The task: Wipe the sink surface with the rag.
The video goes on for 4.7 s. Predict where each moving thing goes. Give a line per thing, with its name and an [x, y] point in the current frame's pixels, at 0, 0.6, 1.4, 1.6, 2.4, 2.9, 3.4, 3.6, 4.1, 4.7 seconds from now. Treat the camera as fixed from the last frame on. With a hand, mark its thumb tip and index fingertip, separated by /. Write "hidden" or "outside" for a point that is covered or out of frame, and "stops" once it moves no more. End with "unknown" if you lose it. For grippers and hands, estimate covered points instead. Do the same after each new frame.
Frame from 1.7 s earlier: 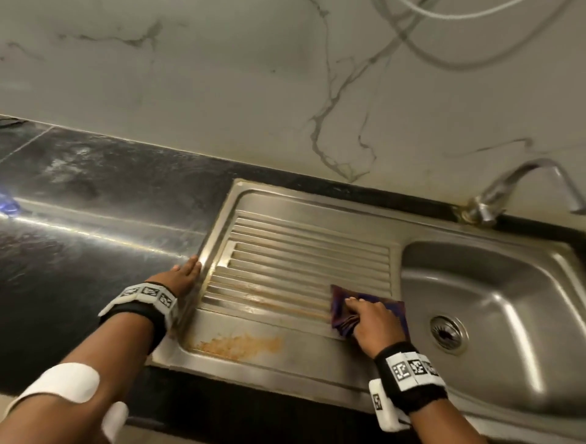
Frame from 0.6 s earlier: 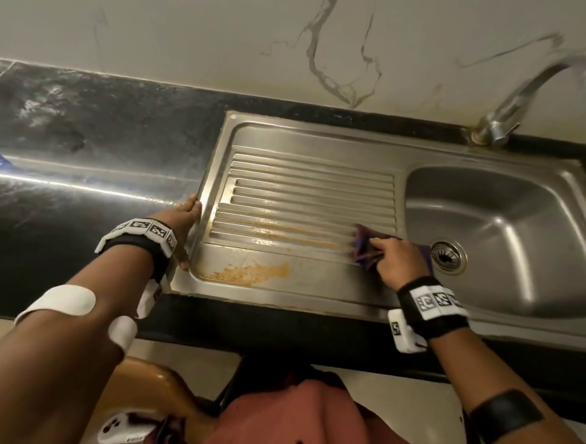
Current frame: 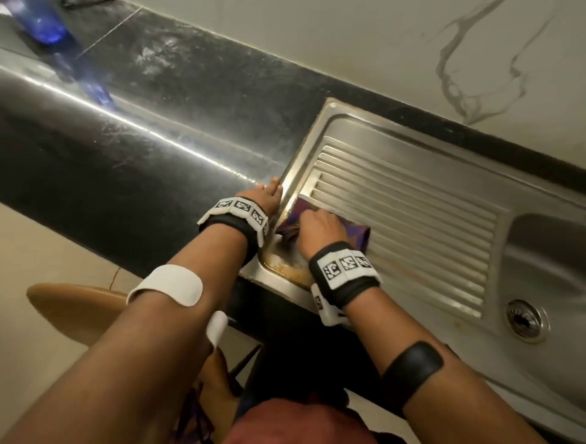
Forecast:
purple patterned rag: [324, 229] [302, 240] [315, 217] [303, 239] [307, 236] [415, 284] [336, 249] [375, 270] [508, 346] [385, 287]
left hand: [271, 203]/[280, 180] [262, 221]/[278, 184] [271, 216]/[279, 185] [269, 216]/[280, 185] [272, 215]/[279, 185] [253, 247]/[279, 184] [253, 252]/[279, 182] [250, 250]/[279, 182] [249, 254]/[278, 189] [265, 232]/[278, 203]
right hand: [305, 226]/[304, 225] [277, 252]/[274, 238] [281, 227]/[281, 220] [269, 255]/[270, 238] [279, 243]/[278, 227] [401, 288]/[382, 270] [318, 254]/[314, 244] [359, 273]/[352, 250] [505, 357]/[490, 315] [372, 293]/[363, 257]

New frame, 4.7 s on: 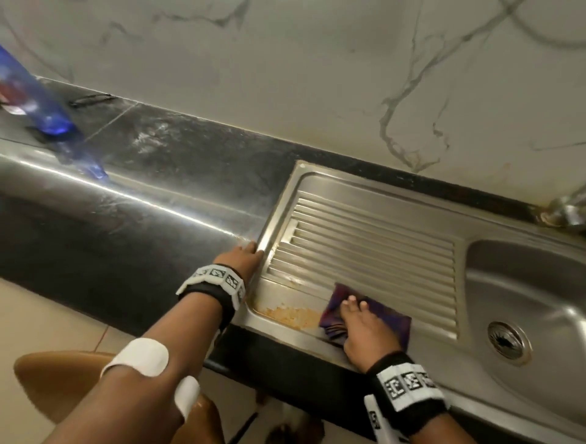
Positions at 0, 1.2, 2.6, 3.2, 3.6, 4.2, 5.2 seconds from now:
purple patterned rag: [364, 318] [277, 302] [299, 327] [270, 289] [288, 320] [367, 352] [545, 428]
left hand: [251, 278]/[261, 251] [240, 288]/[250, 256] [223, 320]/[242, 267] [232, 304]/[241, 255] [225, 313]/[240, 255] [239, 315]/[253, 276] [289, 364]/[307, 326]
right hand: [354, 324]/[342, 292] [266, 319]/[247, 294] [295, 340]/[269, 323] [252, 309]/[254, 269] [280, 328]/[261, 306] [360, 360]/[341, 344] [525, 431]/[505, 404]

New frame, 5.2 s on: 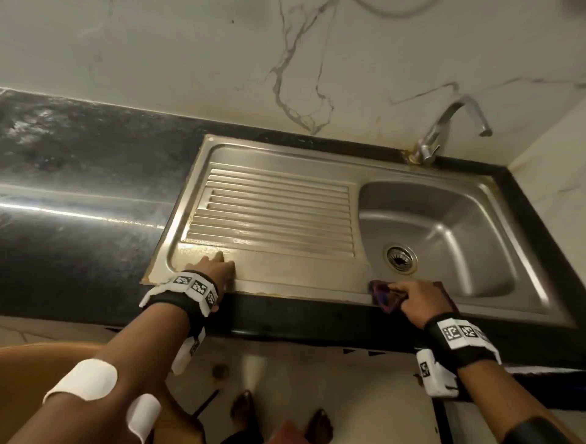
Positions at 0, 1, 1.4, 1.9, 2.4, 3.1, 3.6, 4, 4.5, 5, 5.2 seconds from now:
purple patterned rag: [407, 297] [432, 302] [438, 304] [369, 266] [365, 256] [354, 204] [369, 254] [361, 221] [354, 175] [387, 179] [383, 170]
left hand: [216, 306]/[230, 274] [299, 323]/[294, 260] [301, 287]/[301, 258] [324, 276]/[319, 236] [318, 232]/[329, 210] [319, 230]/[326, 211] [321, 226]/[327, 209] [326, 209]/[332, 187] [322, 206]/[331, 184] [320, 216]/[331, 184] [323, 207]/[331, 185]
right hand: [396, 303]/[385, 291] [429, 305]/[403, 291] [432, 306]/[405, 281] [364, 274]/[348, 250] [362, 265]/[347, 238] [353, 213]/[344, 196] [372, 264]/[347, 241] [363, 229]/[346, 207] [346, 179]/[343, 164] [385, 182]/[375, 169] [387, 172]/[384, 169]

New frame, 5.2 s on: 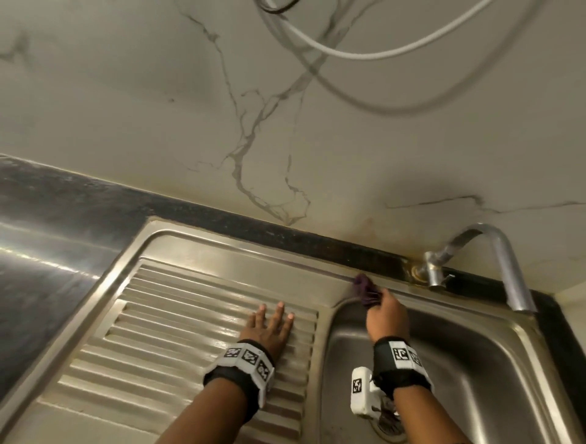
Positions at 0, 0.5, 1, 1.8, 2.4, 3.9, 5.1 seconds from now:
purple patterned rag: [369, 293] [315, 288] [385, 307] [452, 321] [359, 284] [511, 324] [521, 340]
left hand: [269, 351]/[291, 311] [298, 321]/[300, 308] [312, 314]/[311, 304] [319, 313]/[318, 286] [320, 322]/[315, 290] [322, 319]/[315, 301] [317, 345]/[318, 310]
right hand: [374, 299]/[372, 289] [303, 302]/[302, 269] [379, 311]/[367, 284] [442, 325]/[439, 297] [348, 289]/[343, 261] [498, 315]/[505, 309] [501, 345]/[519, 321]

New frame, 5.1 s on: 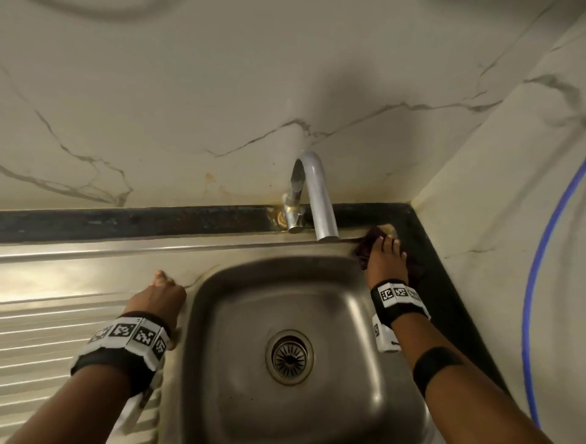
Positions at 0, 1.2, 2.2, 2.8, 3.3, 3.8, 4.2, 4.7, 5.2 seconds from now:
purple patterned rag: [385, 253] [433, 385] outside outside outside outside outside outside outside
left hand: [173, 335]/[175, 293] [158, 341]/[153, 333] [148, 418]/[148, 384] outside/[136, 397] outside outside outside outside outside
right hand: [370, 263]/[382, 235] [418, 390]/[418, 370] outside outside outside outside outside outside outside

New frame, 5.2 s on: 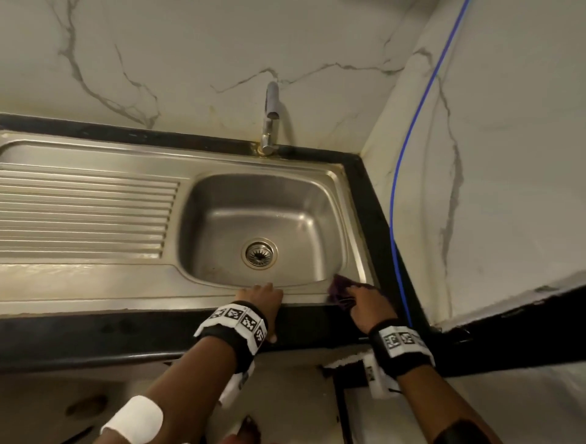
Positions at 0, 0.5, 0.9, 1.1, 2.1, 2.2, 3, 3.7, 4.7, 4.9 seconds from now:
purple patterned rag: [355, 294] [334, 307] [373, 277] [361, 255] [352, 227] [348, 218] [344, 200] [311, 173] [331, 178] [323, 178]
left hand: [272, 340]/[275, 299] [276, 335]/[280, 298] [275, 327]/[278, 293] [276, 333]/[280, 291] [289, 299]/[290, 292] [291, 294]/[285, 279] [193, 208]/[178, 185] [185, 194]/[182, 183] [179, 197]/[181, 178] [183, 194]/[181, 178]
right hand: [352, 304]/[343, 290] [331, 321]/[315, 293] [363, 285]/[360, 268] [356, 264]/[355, 249] [339, 234]/[338, 221] [339, 224]/[335, 214] [340, 208]/[343, 195] [305, 176]/[300, 163] [325, 184]/[329, 179] [315, 186]/[321, 180]

